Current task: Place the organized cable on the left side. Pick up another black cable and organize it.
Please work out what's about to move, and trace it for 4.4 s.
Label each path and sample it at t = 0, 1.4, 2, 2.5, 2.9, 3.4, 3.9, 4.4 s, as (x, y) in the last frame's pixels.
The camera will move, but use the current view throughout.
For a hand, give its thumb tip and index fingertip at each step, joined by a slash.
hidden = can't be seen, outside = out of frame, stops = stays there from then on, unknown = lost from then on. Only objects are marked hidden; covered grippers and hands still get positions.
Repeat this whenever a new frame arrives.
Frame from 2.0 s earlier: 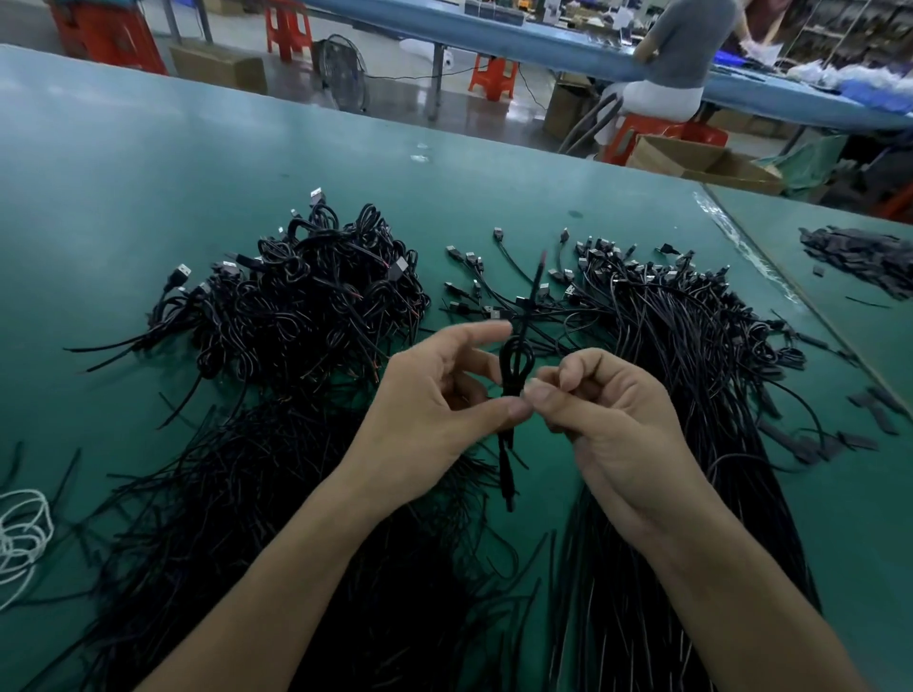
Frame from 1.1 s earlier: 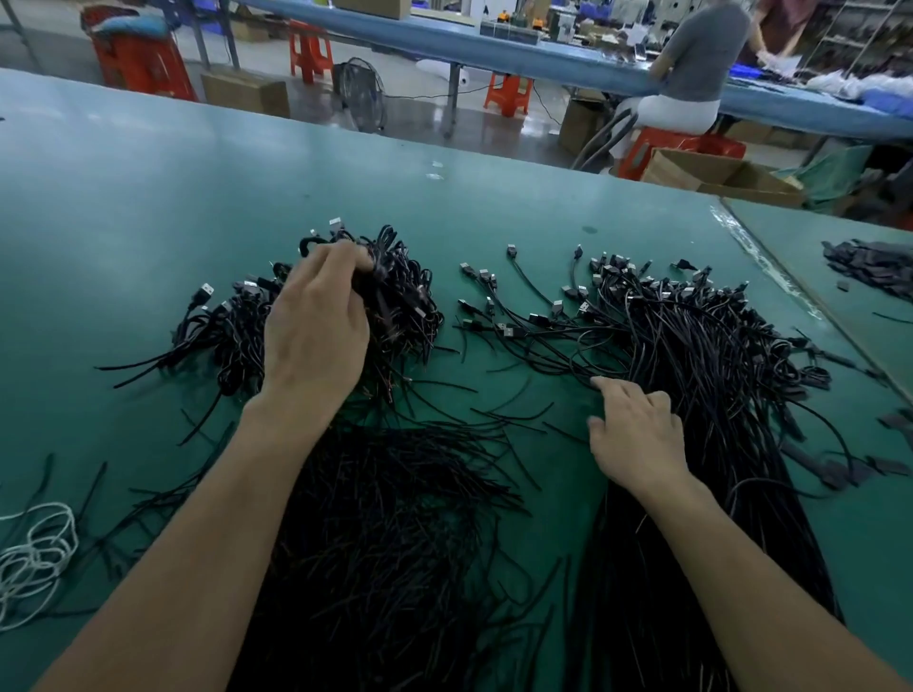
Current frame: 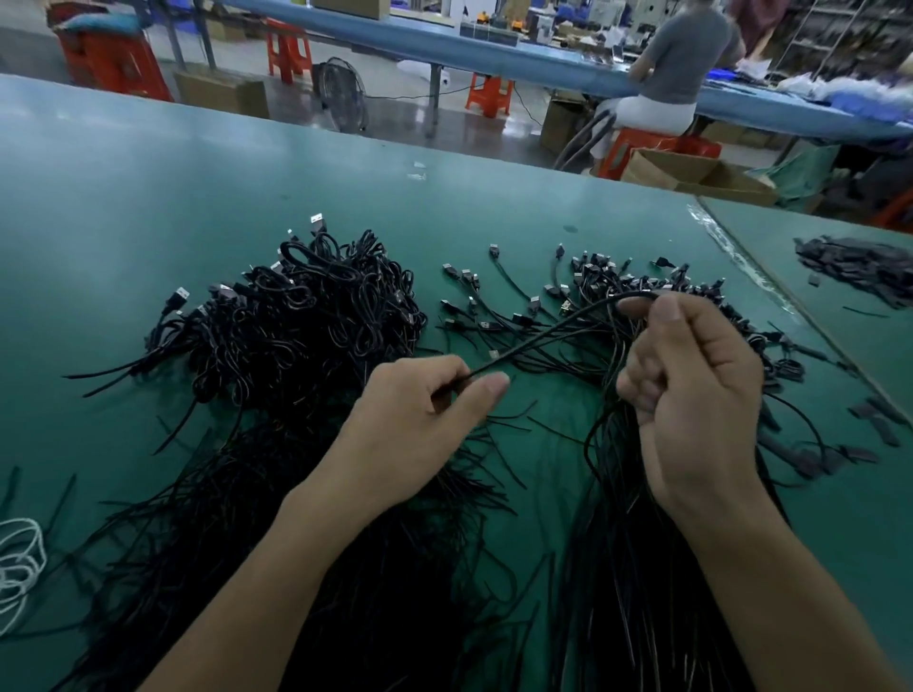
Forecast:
black USB cable: (571, 320) (415, 403) (502, 407) (446, 375) (501, 407) (491, 411) (497, 441) (479, 450)
left hand: (504, 376)/(471, 420) (437, 302)/(463, 363) (505, 364)/(506, 466) (455, 329)/(490, 337) (503, 359)/(487, 456) (490, 340)/(436, 417) (499, 361)/(462, 440) (485, 356)/(537, 400)
right hand: (657, 300)/(619, 313) (495, 382)/(476, 417) (517, 374)/(521, 379) (458, 448)/(451, 470) (520, 385)/(524, 391) (516, 372)/(511, 383) (498, 413)/(494, 383) (480, 405)/(474, 388)

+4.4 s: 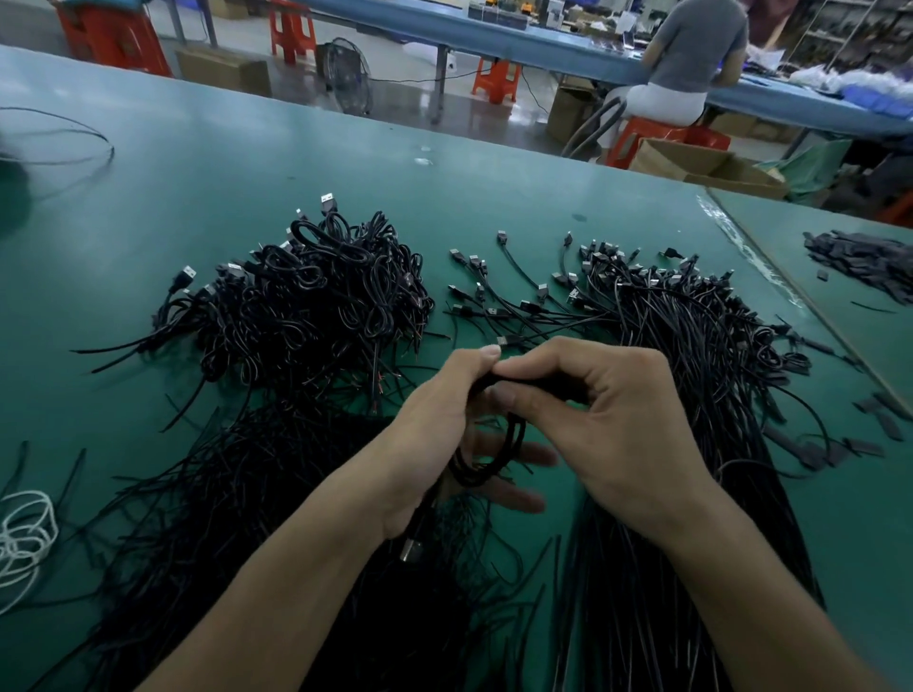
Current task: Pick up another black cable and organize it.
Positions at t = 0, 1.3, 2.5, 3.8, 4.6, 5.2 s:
black USB cable: (492, 435) (480, 389) (460, 428) (523, 346) (524, 362) (494, 376)
black twist tie: hidden (490, 360) (468, 399) (520, 364) (520, 380) (500, 380)
left hand: (500, 342)/(550, 387) (470, 326)/(537, 351) (498, 331)/(465, 430) (524, 363)/(512, 329) (541, 396)/(510, 388) (467, 303)/(517, 345)
right hand: (495, 391)/(490, 373) (492, 384)/(451, 358) (478, 406)/(480, 421) (528, 358)/(568, 353) (531, 361)/(594, 369) (496, 394)/(570, 405)

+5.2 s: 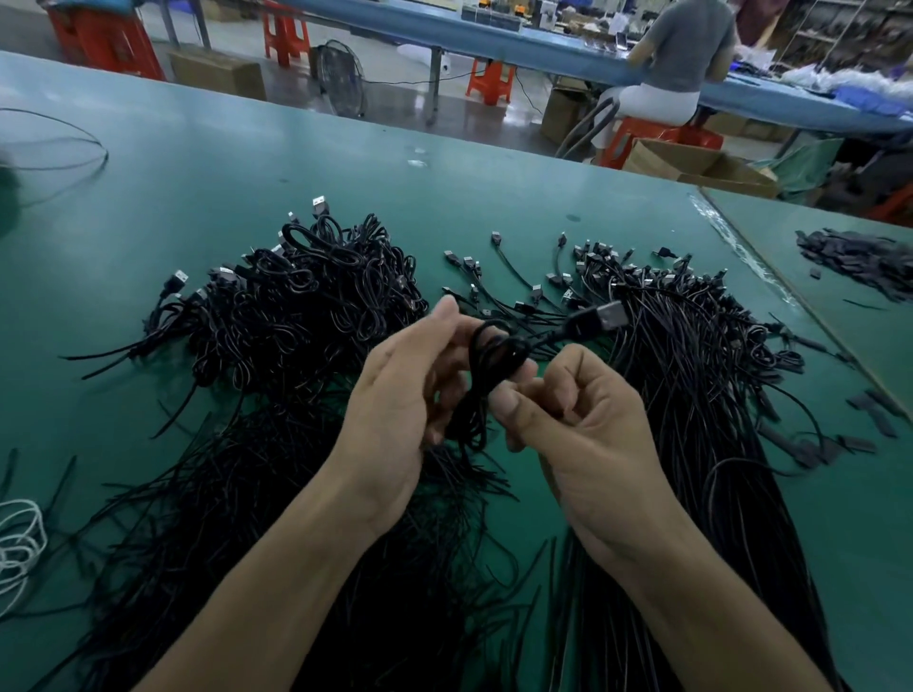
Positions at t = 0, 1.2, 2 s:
black USB cable: (485, 378) (489, 398) hidden
black twist tie: (492, 382) (503, 399) hidden
left hand: (458, 305)/(508, 347) (522, 401)/(498, 364) (354, 231)/(323, 203)
right hand: (488, 397)/(562, 407) (514, 405)/(567, 413) (497, 435)/(506, 440)

